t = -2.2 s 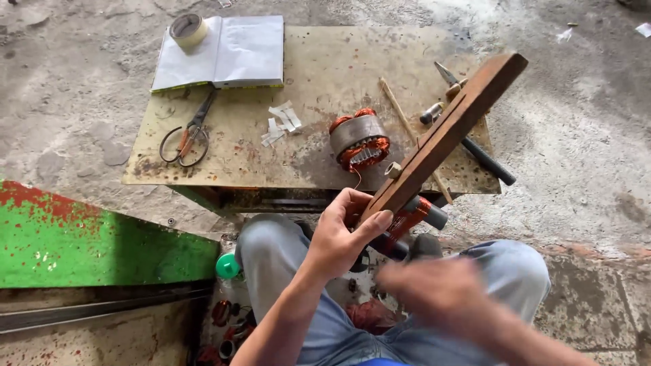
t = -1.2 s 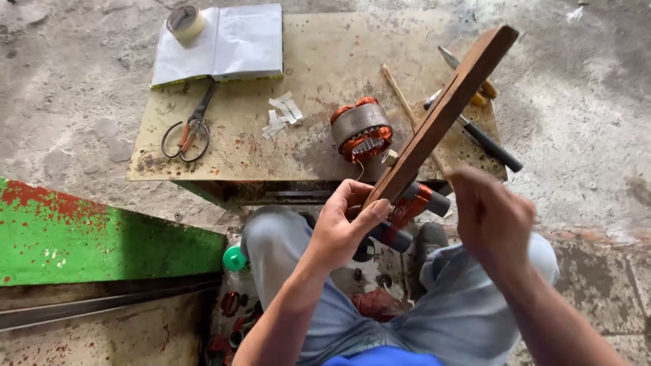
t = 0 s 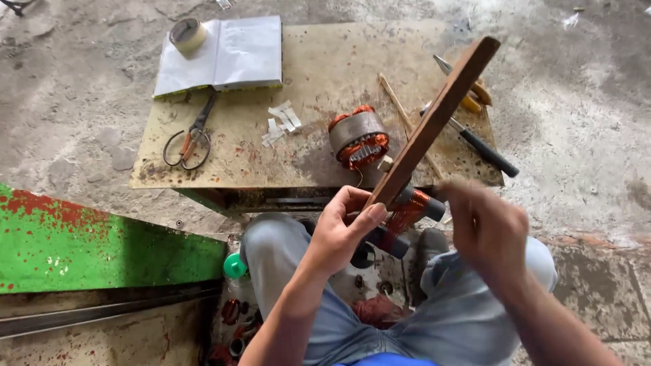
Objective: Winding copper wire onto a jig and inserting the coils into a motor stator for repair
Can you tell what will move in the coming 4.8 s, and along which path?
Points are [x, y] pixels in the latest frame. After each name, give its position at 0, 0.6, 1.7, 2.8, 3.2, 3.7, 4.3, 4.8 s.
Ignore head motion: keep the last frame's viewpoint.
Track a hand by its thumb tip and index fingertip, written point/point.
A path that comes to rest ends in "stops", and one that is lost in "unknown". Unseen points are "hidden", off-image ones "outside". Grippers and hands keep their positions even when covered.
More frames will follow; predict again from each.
wooden winding jig with two pegs: [427, 132] [436, 139] [439, 123] [447, 127] [450, 127] [443, 129] stops
copper wire coil: [407, 213] [412, 217] [416, 207] [419, 213] [420, 215] [416, 212] stops
right hand: [437, 231]/[429, 222] [438, 230]/[433, 225] [388, 266]/[398, 264] [444, 204]/[434, 197] [418, 244]/[415, 248] [456, 209]/[444, 215] [448, 205]/[446, 223] [403, 257]/[390, 251]

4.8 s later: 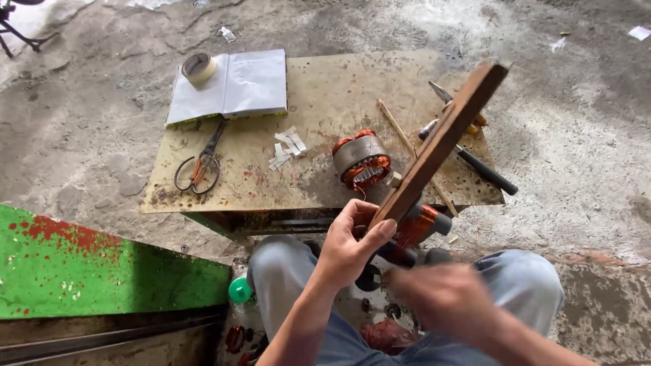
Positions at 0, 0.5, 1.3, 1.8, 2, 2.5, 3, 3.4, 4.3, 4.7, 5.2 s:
right hand: [408, 274]/[396, 268] [419, 247]/[416, 234] [428, 243]/[413, 239] [420, 272]/[416, 276] [443, 222]/[435, 217] [419, 250]/[409, 246] [411, 276]/[404, 275] [425, 248]/[414, 239] [435, 244]/[415, 236] [435, 233]/[417, 224] [443, 244]/[419, 235]

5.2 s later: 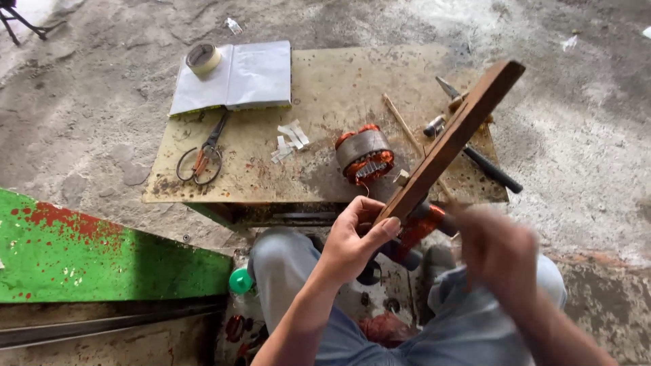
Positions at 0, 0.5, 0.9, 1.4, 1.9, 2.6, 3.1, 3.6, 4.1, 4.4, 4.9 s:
wooden winding jig with two pegs: [445, 147] [440, 145] [436, 145] [431, 142] [441, 138] [446, 144] [431, 147] [442, 140] [436, 145] stops
right hand: [447, 243]/[424, 234] [409, 281]/[406, 282] [440, 248]/[425, 235] [396, 283]/[386, 274] [450, 218]/[444, 216] [446, 241]/[421, 231] [422, 261]/[413, 253] [417, 255]/[410, 259] [428, 249]/[419, 239] [414, 270]/[400, 265] [447, 203]/[439, 199]

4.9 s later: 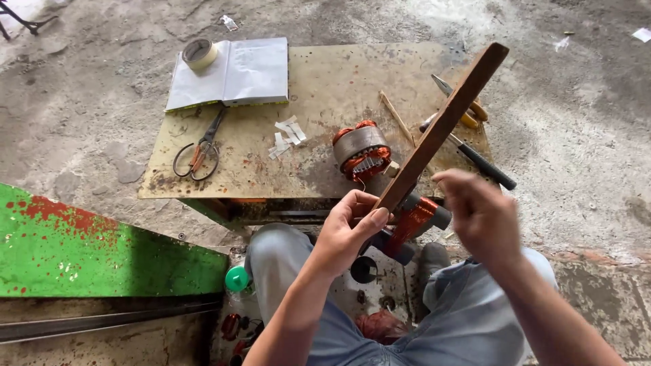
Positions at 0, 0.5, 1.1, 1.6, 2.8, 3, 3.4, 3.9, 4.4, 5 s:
wooden winding jig with two pegs: [435, 136] [432, 129] [436, 134] [430, 146] [449, 142] [427, 146] [309, 231] [291, 231] [292, 235] [288, 237]
copper wire coil: [413, 224] [412, 215] [416, 210] [412, 224] [441, 208] [435, 209] [341, 236] [336, 238] [338, 243] [339, 249]
left hand: [385, 211]/[381, 206] [385, 209]/[383, 201] [390, 210]/[383, 205] [388, 215]/[382, 209] [405, 224]/[397, 200] [392, 229]/[395, 197] [352, 280]/[351, 265] [320, 251]/[316, 233] [318, 258]/[308, 241] [323, 265]/[316, 251]
right hand: [444, 198]/[437, 194] [402, 252]/[390, 246] [432, 236]/[415, 235] [450, 195]/[442, 189] [435, 223]/[443, 181] [409, 224]/[440, 186] [350, 242]/[345, 225] [350, 256]/[348, 223] [355, 253]/[358, 228] [354, 261]/[362, 240]

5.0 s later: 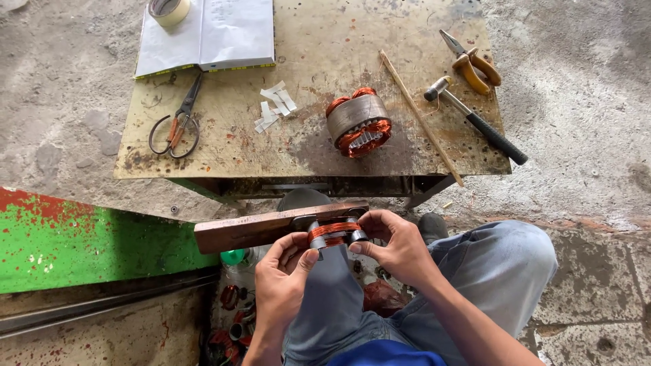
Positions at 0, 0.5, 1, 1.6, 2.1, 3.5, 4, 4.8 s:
wooden winding jig with two pegs: [280, 228] [280, 228] [280, 228] [262, 231] [247, 174] [238, 137] stops
copper wire coil: [334, 234] [337, 243] [322, 237] [319, 242] [471, 184] [373, 220] [376, 223] [412, 206]
left hand: [317, 252]/[309, 236] [315, 248]/[310, 244] [310, 238]/[309, 232] [324, 258]/[306, 217] [238, 164]/[218, 158] [384, 219]/[378, 220] [366, 211]/[367, 218] [388, 217]/[392, 213]
right hand: [349, 247]/[358, 224] [347, 244]/[364, 239] [331, 257]/[332, 237] [330, 251]/[328, 243] [456, 201]/[437, 205] [383, 241]/[382, 238] [378, 245]/[374, 237] [421, 218]/[404, 231]

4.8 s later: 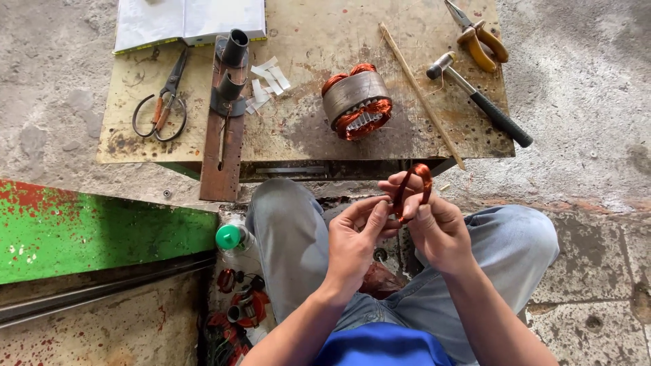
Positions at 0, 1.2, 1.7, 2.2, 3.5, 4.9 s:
copper wire coil: [412, 192] [350, 201] [437, 166] [381, 168] [374, 153] [378, 147]
left hand: [386, 204]/[390, 199] [372, 216]/[373, 221] [378, 192]/[375, 184] [365, 153]/[364, 148] [371, 152]/[376, 135] [364, 141]/[376, 146]
right hand: [422, 205]/[404, 218] [361, 215]/[352, 224] [434, 187]/[425, 203] [385, 188]/[382, 180] [374, 168]/[371, 163] [365, 168]/[363, 158]

